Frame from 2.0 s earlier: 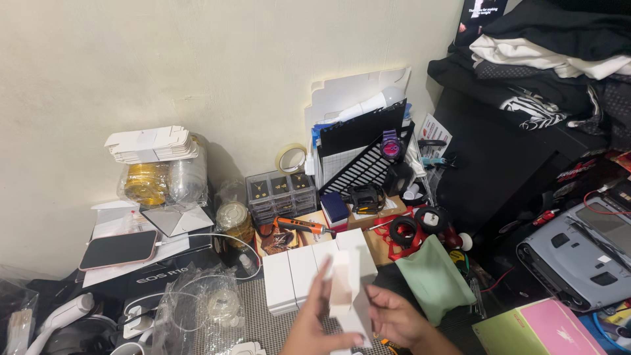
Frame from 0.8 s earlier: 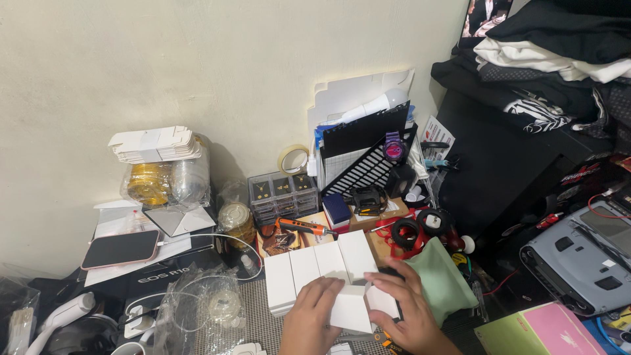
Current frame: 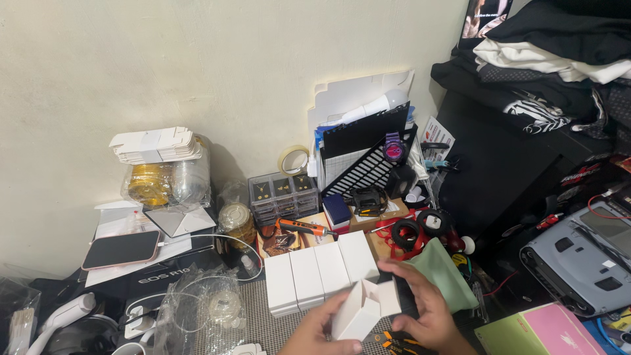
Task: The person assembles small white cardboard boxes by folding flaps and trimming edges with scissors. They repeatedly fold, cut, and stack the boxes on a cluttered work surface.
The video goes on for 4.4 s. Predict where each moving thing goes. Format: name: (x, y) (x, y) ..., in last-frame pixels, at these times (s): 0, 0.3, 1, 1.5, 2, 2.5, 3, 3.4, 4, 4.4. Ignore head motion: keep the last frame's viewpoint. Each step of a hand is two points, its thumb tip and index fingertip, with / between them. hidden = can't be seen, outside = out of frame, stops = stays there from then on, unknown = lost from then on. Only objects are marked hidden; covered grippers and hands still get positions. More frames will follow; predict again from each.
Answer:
small white cardboard box: (359, 312) (355, 315) (357, 325) (352, 322) (351, 300) (351, 302) (351, 304) (351, 305) (346, 310) (340, 315)
left hand: (359, 342)/(359, 289) (348, 330)/(363, 297) (353, 354)/(364, 304) (353, 348)/(350, 302) (358, 327)/(338, 280) (358, 326)/(336, 281) (357, 327)/(336, 282) (355, 327)/(337, 281) (356, 337)/(341, 288) (339, 338)/(322, 282)
right hand: (392, 322)/(392, 269) (389, 308)/(387, 297) (389, 310)/(377, 305) (388, 316)/(378, 316) (387, 305)/(372, 277) (384, 304)/(383, 260) (381, 313)/(378, 264) (378, 314)/(367, 278) (374, 328)/(361, 280) (364, 351)/(354, 310)

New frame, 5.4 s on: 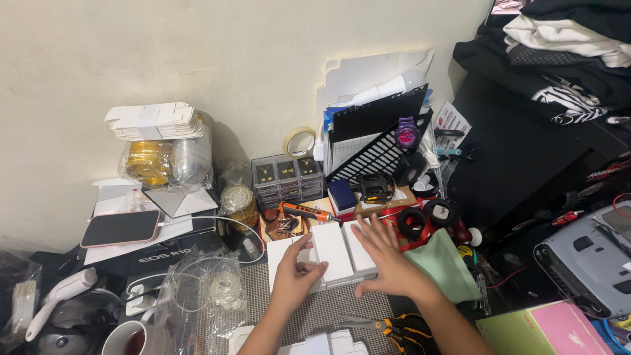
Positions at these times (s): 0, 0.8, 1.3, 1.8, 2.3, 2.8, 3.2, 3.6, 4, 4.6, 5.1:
left hand: (324, 266)/(310, 236) (332, 262)/(319, 236) (330, 267)/(320, 240) (333, 269)/(319, 239) (339, 327)/(332, 304) (323, 341)/(328, 335) (324, 339)/(328, 336) (326, 341)/(327, 337) (327, 341)/(328, 335) (332, 337)/(329, 333) (328, 344)/(334, 338)
right hand: (353, 298)/(353, 226) (352, 301)/(352, 233) (351, 297)/(351, 233) (352, 287)/(351, 234) (351, 314)/(352, 297) (345, 344)/(343, 340) (344, 343)/(341, 334) (350, 340)/(343, 335) stops

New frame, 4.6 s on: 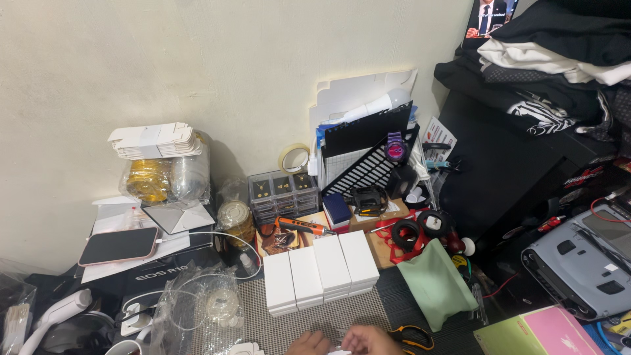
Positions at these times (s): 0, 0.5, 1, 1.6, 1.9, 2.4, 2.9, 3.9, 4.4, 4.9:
small white cardboard box: hidden hidden hidden (341, 351) (367, 348) (355, 346) (337, 351) (338, 350) (347, 347) (370, 311)
left hand: (331, 351)/(328, 346) outside/(333, 352) (329, 354)/(330, 354) (328, 352)/(326, 352) (326, 351)/(324, 352) (325, 349)/(331, 336) (327, 352)/(328, 348) (330, 351)/(325, 352) (333, 353)/(328, 349) (337, 345)/(325, 295)
right hand: outside/(344, 348) (345, 351)/(345, 350) (348, 352)/(351, 353) outside/(348, 354) (376, 345)/(376, 343) (365, 334)/(366, 333) (345, 354)/(344, 352) outside (353, 349)/(347, 350) (396, 295)/(392, 293)

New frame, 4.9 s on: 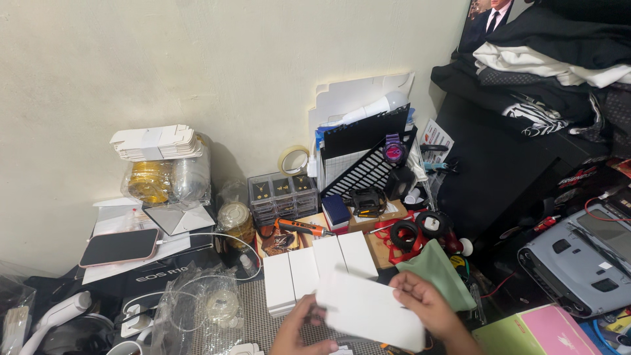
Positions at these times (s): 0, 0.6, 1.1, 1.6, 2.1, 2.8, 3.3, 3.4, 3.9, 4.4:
small white cardboard box: (369, 310) (339, 300) (342, 296) (342, 302) (335, 332) (339, 330) (348, 323) (347, 322) (344, 312) (344, 303)
left hand: (336, 342)/(324, 294) (334, 308)/(329, 286) (338, 307)/(326, 301) (333, 308)/(328, 300) (326, 320)/(356, 314) (341, 335)/(348, 318) (345, 328)/(346, 328) (345, 326)/(346, 324) (339, 318)/(340, 304) (328, 307)/(318, 322)
right hand: (394, 293)/(391, 291) (369, 299)/(368, 273) (360, 289)/(363, 264) (365, 291)/(369, 287) (364, 300)/(368, 298) (360, 325)/(367, 310) (359, 319)/(360, 308) (361, 317)/(361, 298) (355, 321)/(350, 297) (351, 331)/(343, 314)

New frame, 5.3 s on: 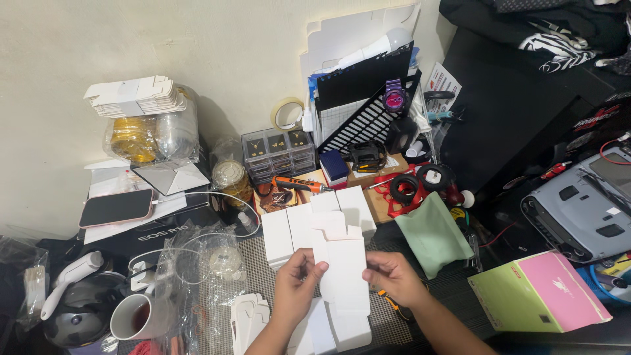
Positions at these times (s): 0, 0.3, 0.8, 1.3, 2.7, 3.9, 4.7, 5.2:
small white cardboard box: (342, 269) (343, 267) (345, 262) (346, 263) (350, 273) (348, 274) (336, 286) (352, 289)
left hand: (325, 264)/(325, 261) (334, 268)/(323, 236) (355, 296)/(336, 250) (357, 301)/(341, 252) (359, 310)/(348, 258) (357, 307)/(337, 255) (345, 314)/(348, 274) (358, 301)/(334, 239)
right hand: (364, 274)/(352, 260) (355, 285)/(352, 258) (354, 276)/(374, 246) (366, 268)/(364, 260) (367, 268)/(363, 263) (363, 273)/(362, 262) (351, 290)/(340, 271) (364, 265)/(377, 246)

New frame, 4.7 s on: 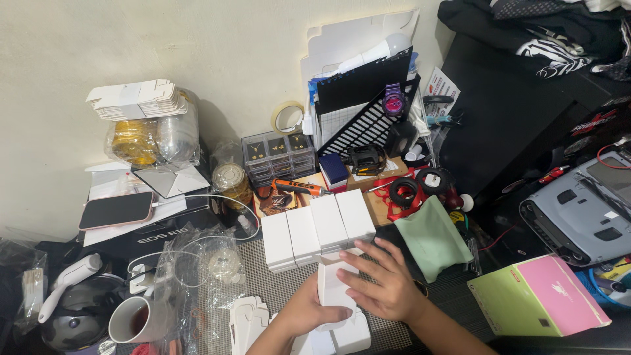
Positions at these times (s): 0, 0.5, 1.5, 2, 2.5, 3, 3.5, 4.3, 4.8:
small white cardboard box: (336, 288) (352, 291) (348, 285) (346, 291) (346, 282) (338, 272) (339, 266) (315, 221) (314, 221)
left hand: (345, 315)/(347, 276) (358, 303)/(334, 241) (344, 284)/(346, 266) (343, 285)/(342, 272) (337, 290)/(343, 283) (336, 304)/(349, 289) (370, 342)/(364, 311) (330, 273)/(330, 265) (327, 270)/(323, 256)
right hand: (351, 292)/(340, 273) (364, 267)/(376, 247) (356, 280)/(361, 260) (355, 282)/(356, 269) (358, 283)/(361, 278) (375, 282)/(362, 268) (383, 297)/(376, 288) (411, 313)/(404, 290) (407, 313)/(412, 296)

